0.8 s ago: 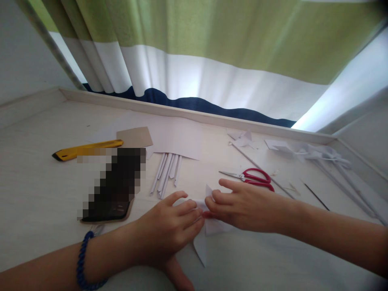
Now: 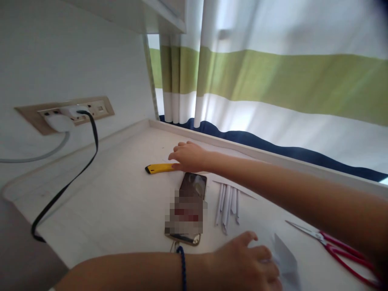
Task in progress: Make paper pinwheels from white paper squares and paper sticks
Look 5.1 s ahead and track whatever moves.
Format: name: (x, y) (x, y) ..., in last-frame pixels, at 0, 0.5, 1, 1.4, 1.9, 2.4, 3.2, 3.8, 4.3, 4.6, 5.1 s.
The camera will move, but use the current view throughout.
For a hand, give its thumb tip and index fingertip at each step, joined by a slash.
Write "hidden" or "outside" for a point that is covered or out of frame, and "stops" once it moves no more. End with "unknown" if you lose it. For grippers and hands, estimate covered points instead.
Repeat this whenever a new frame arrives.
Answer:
yellow utility knife: (165, 168) (174, 158) (243, 167) (299, 176) (331, 186) (386, 232) (363, 245) (366, 255) (371, 258) (371, 260) (373, 262)
white paper pinwheel: (283, 267) (283, 269) (283, 270) (286, 280) (288, 277) (289, 271) (288, 265) stops
right hand: (173, 168)/(171, 162) (163, 159)/(163, 155) (242, 144)/(226, 160) (286, 144)/(266, 163) (325, 150)/(296, 171) (354, 190)/(337, 206) (355, 231)/(343, 226) (372, 236)/(344, 252) (377, 239)/(347, 256) (374, 239)/(346, 257) (373, 247)/(344, 263)

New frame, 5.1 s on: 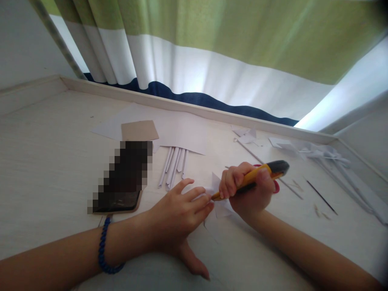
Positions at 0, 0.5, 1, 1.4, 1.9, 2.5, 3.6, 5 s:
yellow utility knife: (251, 179) (256, 185) (254, 187) (266, 208) (265, 206) (260, 191) (273, 217) (269, 234)
right hand: (261, 168)/(243, 187) (251, 173)/(244, 185) (236, 191)/(237, 185) (247, 216)/(237, 202) (239, 207)/(237, 195) (240, 195)/(239, 186) (245, 212)/(243, 204) (238, 224)/(230, 218)

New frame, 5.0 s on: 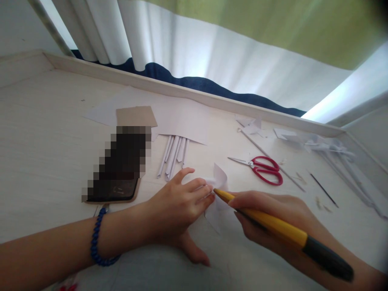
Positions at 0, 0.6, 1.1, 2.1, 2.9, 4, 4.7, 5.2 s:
yellow utility knife: (278, 229) (281, 215) (268, 196) (309, 209) (281, 242) stops
left hand: (213, 269)/(216, 199) (212, 266)/(215, 198) (212, 265)/(215, 197) (213, 268)/(215, 199) (209, 249)/(217, 199) (208, 249)/(218, 199) (213, 250)/(217, 198) (213, 255)/(216, 198)
right hand: (241, 217)/(234, 211) (238, 207)/(238, 200) (235, 198)/(235, 191) (276, 197)/(271, 183) (313, 151)/(304, 140) (275, 177)/(268, 172) (225, 194)/(216, 193) (225, 194)/(216, 191)

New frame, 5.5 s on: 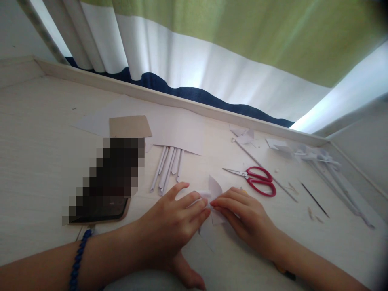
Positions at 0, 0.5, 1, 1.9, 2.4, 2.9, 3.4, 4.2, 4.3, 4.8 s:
white paper pinwheel: (210, 205) (210, 205) (210, 204) (212, 212) (210, 212) (209, 213) (212, 209) (215, 203) stops
left hand: outside/(211, 213) outside/(211, 213) (210, 284)/(214, 214) (217, 203)/(208, 206) (221, 203)/(212, 197) (222, 206)/(211, 202) (222, 209)/(213, 205) (219, 201)/(213, 194) (219, 200)/(213, 194) (217, 202)/(214, 185)
right hand: (221, 210)/(210, 206) (221, 208)/(212, 208) (220, 208)/(211, 208) (222, 211)/(211, 214) (224, 213)/(213, 216) (224, 215)/(214, 217) (223, 215)/(215, 218) (228, 213)/(217, 209) (228, 213)/(217, 209) (232, 209)/(221, 206)

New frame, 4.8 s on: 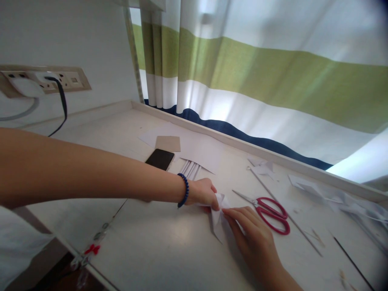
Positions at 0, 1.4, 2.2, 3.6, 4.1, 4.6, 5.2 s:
left hand: (220, 212)/(221, 200) (220, 212)/(230, 193) (222, 207)/(229, 189) (230, 205)/(226, 199) (226, 211)/(227, 210) (226, 210)/(223, 210) (225, 210)/(219, 211)

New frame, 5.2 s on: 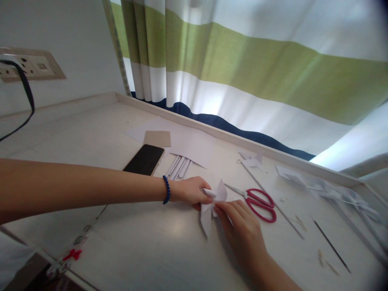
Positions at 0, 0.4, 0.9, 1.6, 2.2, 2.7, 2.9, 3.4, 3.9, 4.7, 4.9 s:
white paper pinwheel: (213, 203) (211, 206) (211, 203) (211, 203) (210, 202) (217, 201) (218, 202) (221, 203) (224, 207) stops
short white-tipped stick pin: hidden hidden hidden hidden hidden (222, 201) (223, 202) (224, 204) (226, 208) (224, 212) (221, 212)
left hand: (215, 204)/(209, 205) (211, 206)/(207, 207) (211, 205)/(206, 205) (211, 206)/(206, 207) (213, 205)/(208, 205) (217, 198)/(218, 201) (217, 200)/(218, 202) (221, 201)/(221, 202) (225, 205)/(226, 206) (227, 208)/(229, 208) (225, 210)/(227, 208)
right hand: (220, 210)/(215, 208) (213, 208)/(214, 212) (215, 205)/(215, 209) (215, 207)/(213, 209) (214, 206)/(215, 207) (227, 208)/(223, 197) (228, 210)/(224, 199) (232, 207)/(239, 186) (228, 212)/(227, 193) (230, 213)/(228, 194) (230, 213)/(230, 194)

